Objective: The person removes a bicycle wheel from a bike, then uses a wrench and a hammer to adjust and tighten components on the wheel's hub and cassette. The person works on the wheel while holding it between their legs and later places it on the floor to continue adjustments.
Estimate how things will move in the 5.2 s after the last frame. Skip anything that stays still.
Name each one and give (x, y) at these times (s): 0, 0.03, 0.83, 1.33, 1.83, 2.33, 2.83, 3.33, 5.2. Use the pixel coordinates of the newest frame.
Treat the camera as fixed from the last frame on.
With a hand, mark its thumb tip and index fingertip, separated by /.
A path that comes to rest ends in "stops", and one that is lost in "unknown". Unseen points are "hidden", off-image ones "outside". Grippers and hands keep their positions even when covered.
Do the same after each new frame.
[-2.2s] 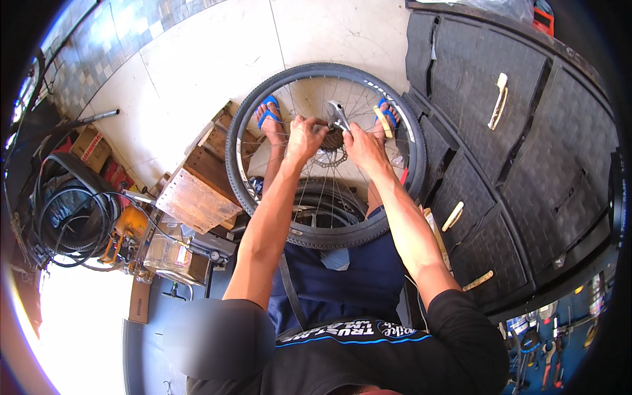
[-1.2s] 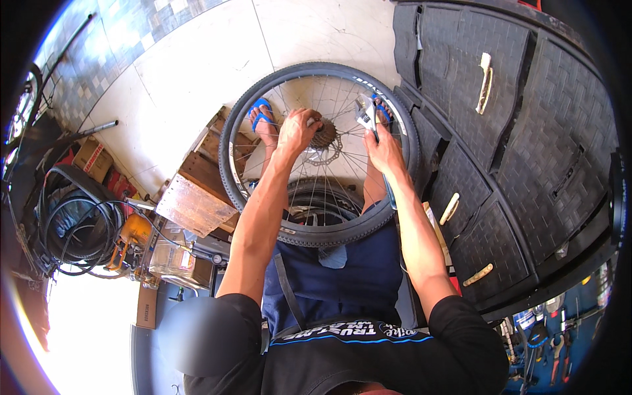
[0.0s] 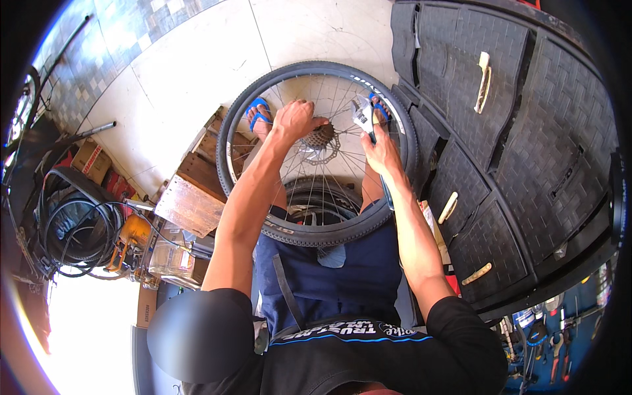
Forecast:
blue-handled adjustable wrench: (377, 151) (377, 151) (374, 147) (376, 147) (374, 146) (376, 146) (369, 146) (307, 157) hidden
left hand: (312, 122)/(313, 112) (314, 122)/(313, 112) (312, 124)/(324, 114) (320, 128)/(319, 108) (295, 109)/(274, 96) (317, 123)/(312, 115) (319, 122)/(313, 110) (295, 125)/(303, 125) unknown
right hand: (363, 132)/(371, 133) (363, 131)/(370, 131) (360, 130)/(367, 129) (362, 129)/(369, 129) (360, 128)/(368, 128) (361, 129)/(369, 129) (353, 127)/(361, 126) (298, 162)/(304, 135) (313, 119)/(333, 118)

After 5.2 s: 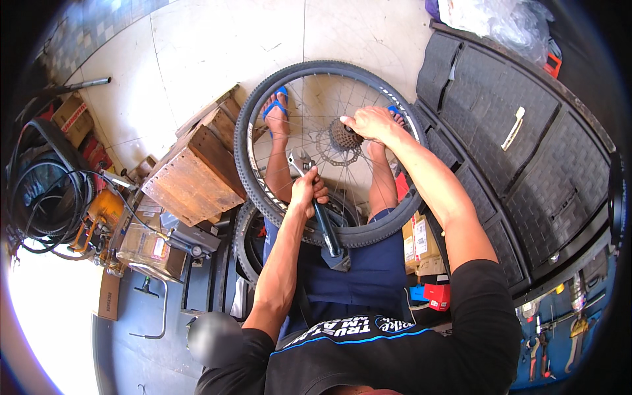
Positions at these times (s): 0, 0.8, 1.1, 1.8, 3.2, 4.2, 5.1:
blue-handled adjustable wrench: hidden (316, 200) (316, 200) (316, 199) (322, 191) (373, 172) (379, 152)
small metal socket tool: (348, 125) (350, 125) (349, 125) (349, 125) (351, 155) hidden hidden
right hand: (347, 123)/(363, 127) (346, 123)/(360, 123) (346, 125)/(362, 125) (348, 120)/(363, 125) (342, 161)/(352, 150) (368, 153)/(358, 160) (360, 125)/(367, 147)

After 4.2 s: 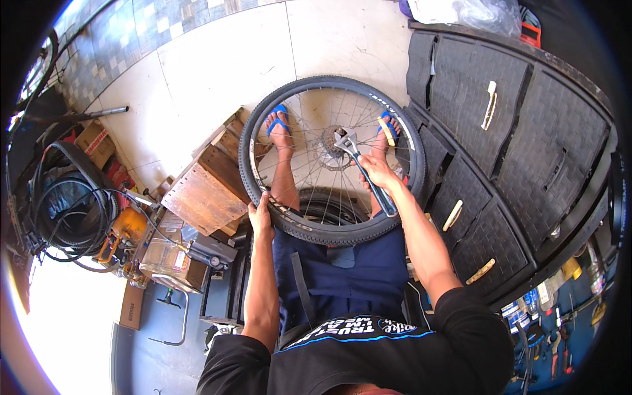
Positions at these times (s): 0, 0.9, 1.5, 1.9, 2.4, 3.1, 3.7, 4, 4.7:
bicycle rear wheel with cassette: (332, 159) (329, 159) (309, 167) (311, 166) (314, 162) (321, 155) (323, 157) stops
blue-handled adjustable wrench: (367, 174) (371, 155) (350, 146) (351, 142) (357, 143) (363, 126) stops
left hand: (268, 192)/(265, 194) (267, 192)/(261, 191) (261, 207)/(252, 206) (263, 202)/(251, 199) (237, 174)/(224, 177) (250, 170)/(239, 183) stops
right hand: (359, 156)/(352, 164) (349, 131)/(359, 151) (333, 130)/(343, 148) (333, 131)/(345, 143) (380, 162)/(388, 155) (386, 138)/(393, 133) (390, 137)/(396, 130) (387, 139)/(394, 131) (390, 140)/(397, 136)

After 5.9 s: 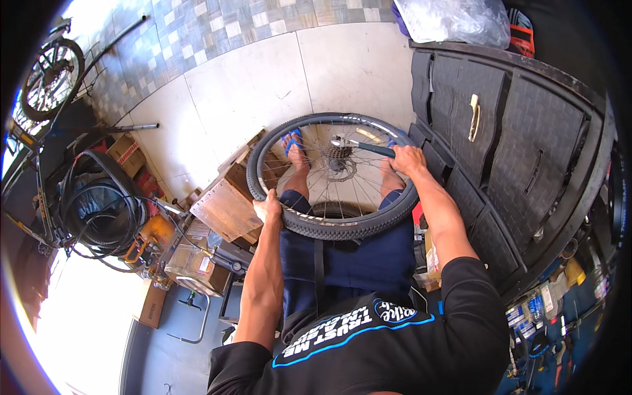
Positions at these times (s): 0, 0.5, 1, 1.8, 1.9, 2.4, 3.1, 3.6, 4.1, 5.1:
bicycle rear wheel with cassette: (334, 175) (335, 174) (337, 180) (334, 173) (329, 161) (296, 68) (373, 71) (275, 44) (251, 4) (199, 1)
blue-handled adjustable wrench: (367, 147) (368, 143) (365, 153) (408, 211) (417, 225) (411, 283) (499, 274) (537, 313) (528, 330) hidden
left hand: (272, 187)/(259, 194) (274, 186)/(260, 196) (277, 205)/(274, 210) (286, 190)/(275, 190) (281, 151)/(266, 152) (293, 99)/(285, 51) (318, 72)/(352, 53) (249, 54)/(274, 29) (210, 28)/(239, 1) (166, 25)/outside
right hand: (390, 157)/(397, 150) (392, 157)/(399, 149) (337, 151)/(355, 160) (391, 195)/(395, 201) (402, 208)/(408, 210) (413, 285)/(429, 281) (512, 276)/(517, 280) (571, 310)/(571, 306) unknown

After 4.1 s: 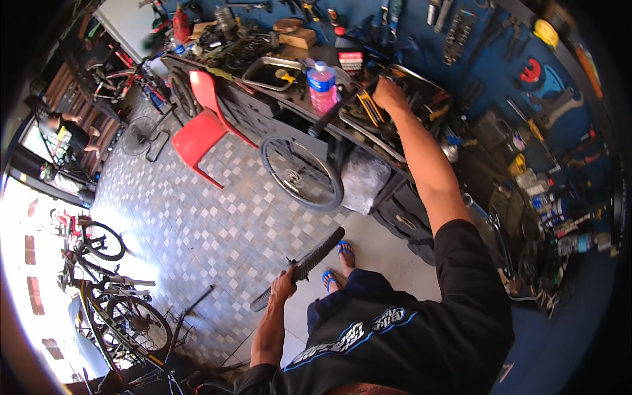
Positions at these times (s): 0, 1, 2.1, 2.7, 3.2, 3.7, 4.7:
bicycle rear wheel with cassette: (300, 268) (280, 276) (251, 258) (241, 254) (234, 259) (241, 248) (374, 247)
rusty-handled adjustable wrench: hidden (359, 101) (305, 151) (304, 140) (303, 129) (324, 216) (380, 317)
black-handled hammer: (334, 112) (334, 112) (326, 117) (326, 108) (332, 97) (358, 166) (383, 308)
left hand: (293, 284)/(295, 269) (269, 291)/(269, 276) (230, 275)/(234, 260) (220, 266)/(226, 254) (215, 269)/(217, 258) (224, 253)/(231, 244) (372, 236)/(385, 226)
right hand: (377, 87)/(380, 83) (349, 96)/(350, 96) (305, 127)/(304, 133) (316, 110)/(313, 113) (329, 104)/(315, 94) (327, 211)/(338, 180) (378, 305)/(381, 304)

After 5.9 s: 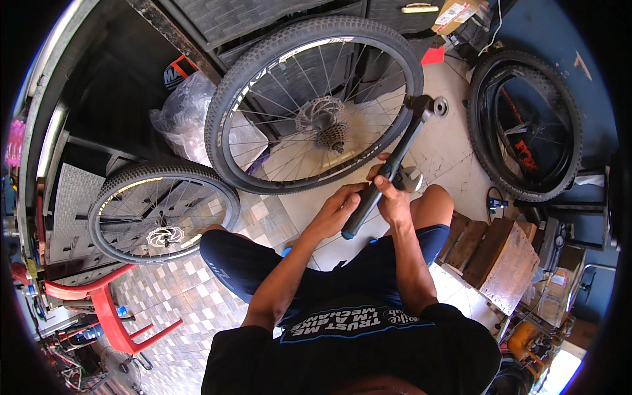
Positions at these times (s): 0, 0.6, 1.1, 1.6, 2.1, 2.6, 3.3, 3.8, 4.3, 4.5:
rusty-handled adjustable wrench: (399, 184) (386, 187) (381, 200) (378, 192) (381, 185) (373, 216) (359, 200) (306, 178) (301, 173) (298, 175)
black-handled hammer: (392, 166) (384, 164) (388, 186) (381, 186) (375, 170) (355, 200) (348, 195) (344, 192) (339, 198) (346, 200)
left hand: (365, 204)/(364, 186) (367, 217)/(363, 194) (322, 205)/(314, 192) (365, 190)/(366, 193) (362, 205)/(354, 195) (346, 219)/(340, 210) (353, 180)/(353, 186) (329, 164)/(316, 167) (321, 164)/(309, 163) (319, 164)/(308, 165)
right hand: (378, 179)/(381, 158) (375, 179)/(372, 166) (386, 180)/(383, 180) (380, 177)/(376, 171) (373, 181)/(370, 165) (372, 184)/(384, 174) (362, 185)/(364, 177) (350, 182)/(360, 189) (340, 187)/(360, 192) (345, 187)/(360, 194)

